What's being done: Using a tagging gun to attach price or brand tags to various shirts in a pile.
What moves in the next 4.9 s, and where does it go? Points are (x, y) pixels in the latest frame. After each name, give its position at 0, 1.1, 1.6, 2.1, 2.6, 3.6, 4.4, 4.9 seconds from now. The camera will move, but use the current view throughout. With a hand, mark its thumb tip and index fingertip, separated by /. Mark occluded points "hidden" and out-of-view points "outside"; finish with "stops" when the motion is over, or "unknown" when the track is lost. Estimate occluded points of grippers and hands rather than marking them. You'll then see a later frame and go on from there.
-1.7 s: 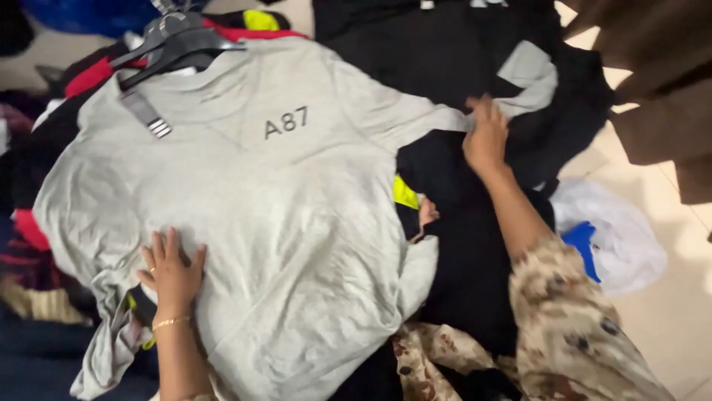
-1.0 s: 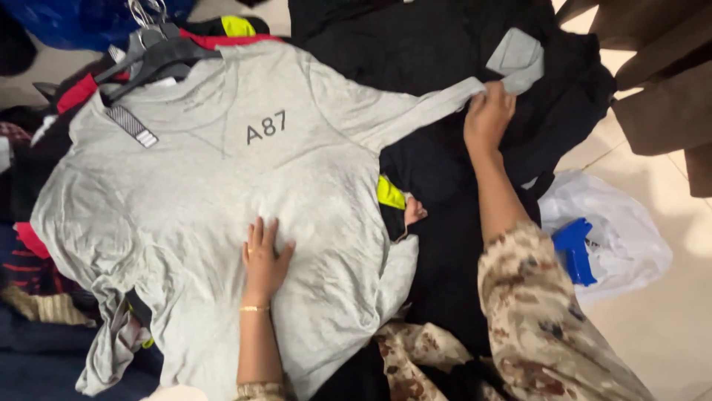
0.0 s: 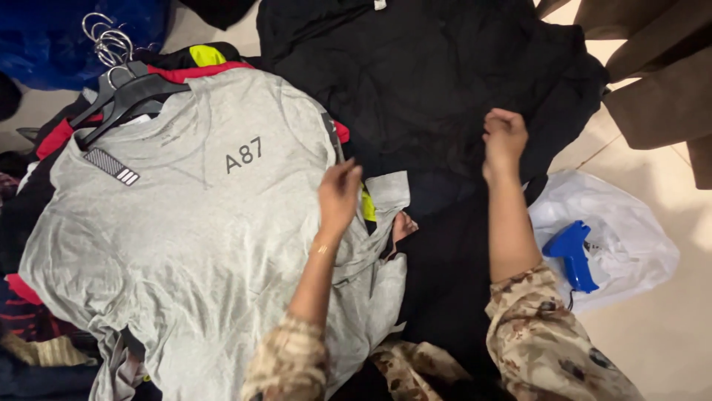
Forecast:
black T-shirt with white A logo and hanger: (417, 89) (440, 76) (411, 99) (413, 112) (424, 129) (378, 243) (364, 307) (350, 302)
left hand: (359, 170)/(355, 163) (294, 152)/(342, 146) (319, 169)/(339, 174) (313, 179)/(327, 176) (292, 146)/(296, 130) (299, 242)/(303, 231) (268, 347)/(252, 330) (278, 347)/(251, 331)
right hand: (490, 122)/(493, 111) (514, 105)/(523, 99) (513, 98)/(530, 97) (488, 106)/(510, 99) (576, 80)/(553, 73) (389, 164)/(378, 153) (461, 142)/(448, 138) (396, 168)/(389, 172)

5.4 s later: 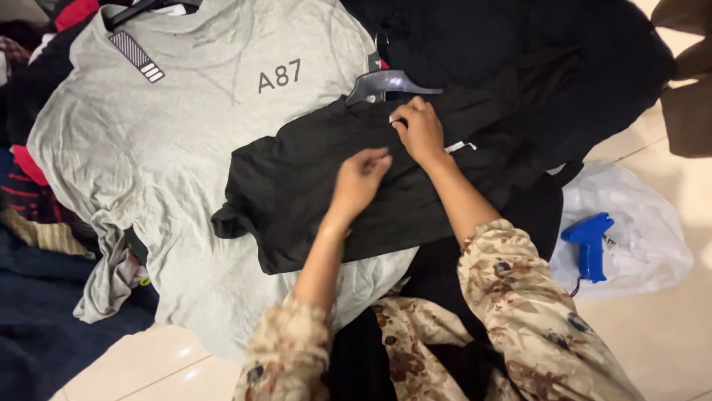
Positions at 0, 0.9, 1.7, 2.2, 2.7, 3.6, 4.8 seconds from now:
black T-shirt with white A logo and hanger: (378, 195) (374, 193) (360, 187) (369, 187) (371, 187) stops
left hand: (390, 163)/(386, 153) (390, 141)/(390, 135) (384, 139)/(388, 137) (391, 142)/(393, 141) (392, 138)/(394, 137) stops
right hand: (393, 127)/(393, 120) (396, 149)/(392, 144) (637, 238)/(629, 232) (605, 239)/(628, 211) (600, 217)/(619, 206) (659, 222)/(659, 226) (410, 135)/(420, 116)

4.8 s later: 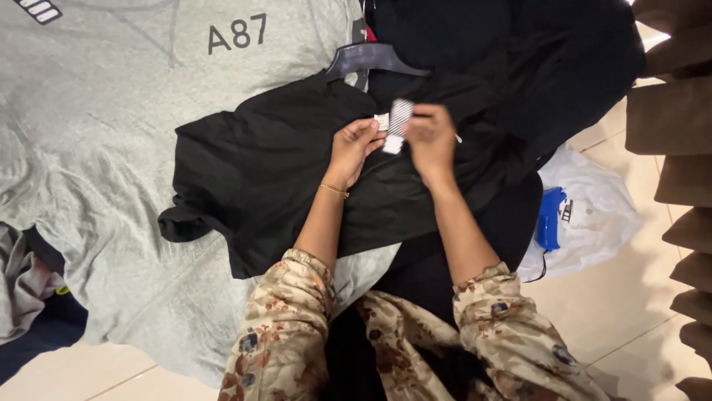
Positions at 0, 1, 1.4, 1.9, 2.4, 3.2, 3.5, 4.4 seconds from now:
black T-shirt with white A logo and hanger: (356, 184) (355, 186) (358, 186) (348, 176) (347, 180) (344, 182) (343, 186) (340, 186)
blue tagging gun: (550, 215) (550, 215) (550, 215) (550, 215) (559, 208) (406, 142) (401, 141) (395, 134)
black and white striped tag: (397, 125) (386, 142) stops
right hand: (401, 128)/(414, 109) (389, 137)/(388, 120) (387, 137)/(387, 120) (560, 198)/(576, 189) (550, 218)/(566, 218) (411, 150)/(397, 144) (407, 148)/(394, 144) (403, 138)/(389, 139)

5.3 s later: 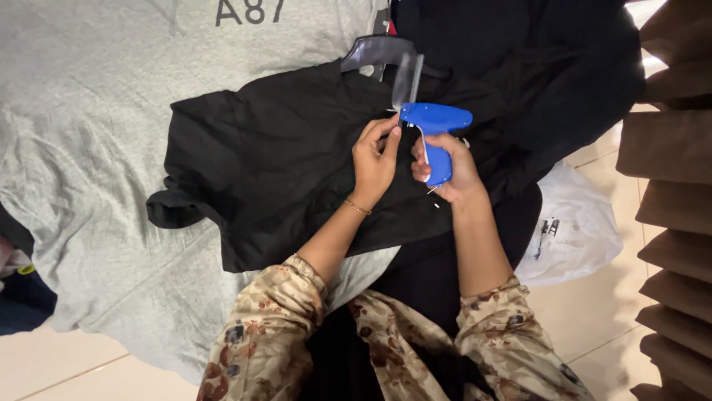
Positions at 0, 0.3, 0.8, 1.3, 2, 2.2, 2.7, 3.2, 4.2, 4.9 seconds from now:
black T-shirt with white A logo and hanger: (345, 178) (344, 177) (355, 180) (365, 179) (375, 173) (375, 173) (362, 152) (365, 146) (385, 102) (187, 57)
blue tagging gun: (435, 131) (425, 133) (463, 140) (642, 207) (552, 233) (559, 244) stops
black and white striped tag: hidden hidden (386, 140) (384, 139) (387, 153) (384, 142) (393, 126) (393, 126) (406, 60) outside
left hand: (398, 128)/(401, 114) (395, 127)/(393, 114) (381, 124)/(382, 122) (380, 124)/(381, 120) (383, 152)/(382, 137) (380, 146)/(381, 140) (286, 106)/(246, 63) (235, 84)/(225, 85) (258, 198)/(263, 161) outside
right hand: (432, 136)/(419, 148) (414, 140)/(401, 142) (460, 141)/(432, 147) (573, 185)/(555, 174) (526, 244)/(554, 251) (581, 218)/(582, 206) (450, 76)/(455, 53) (468, 87)/(484, 78) (515, 3)/outside outside

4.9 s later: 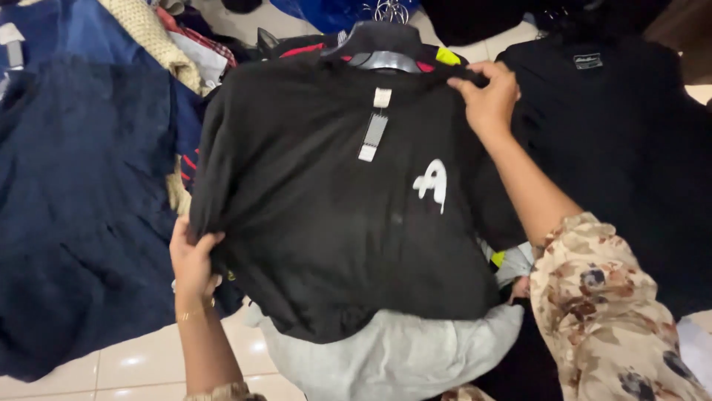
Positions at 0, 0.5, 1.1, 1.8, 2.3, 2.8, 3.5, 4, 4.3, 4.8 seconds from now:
black T-shirt with white A logo and hanger: (350, 195) (353, 186) (335, 203) (345, 220) (342, 227) (340, 240) (357, 232) (358, 247) (338, 250) (343, 250)
black and white striped tag: (373, 137) (372, 122) (354, 141) stops
left hand: (218, 241)/(205, 213) (187, 189)/(172, 154) (305, 325)/(270, 319) (274, 343)/(264, 323) (280, 360)/(269, 337) (241, 383)/(231, 376) (261, 334)/(245, 318) outside/(207, 384) (242, 339)/(228, 328) (228, 335)/(223, 341)
right hand: (453, 83)/(468, 72) (434, 78)/(446, 71) (476, 235)/(495, 219) (462, 251)/(469, 240) (457, 274)/(453, 258) (463, 317)/(462, 307) (511, 217)/(527, 199) (569, 173)/(587, 165) (450, 371)/(436, 329) (476, 382)/(471, 364)

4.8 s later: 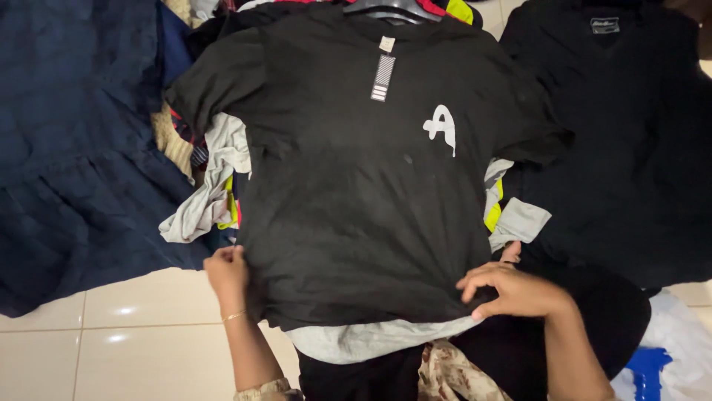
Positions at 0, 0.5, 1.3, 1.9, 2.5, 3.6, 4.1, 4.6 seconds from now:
black T-shirt with white A logo and hanger: (367, 178) (368, 180) (391, 156) (422, 135) stops
dark navy V-neck shirt: (629, 150) (629, 150) (629, 150) (629, 150) (625, 152) (649, 122) (633, 122) (645, 129)
left hand: (241, 246)/(236, 251) (256, 197)/(250, 196) (324, 131)/(294, 111) (328, 153)/(312, 132) (571, 172)/(551, 157) (644, 63)/(665, 70) (582, 135)/(576, 148) (585, 168)/(573, 162)
right hand: (476, 321)/(473, 304) (454, 206)/(458, 189) (427, 169)/(453, 145) (597, 196)/(598, 193) (704, 213)/(711, 207) (629, 184)/(633, 185) outside outside

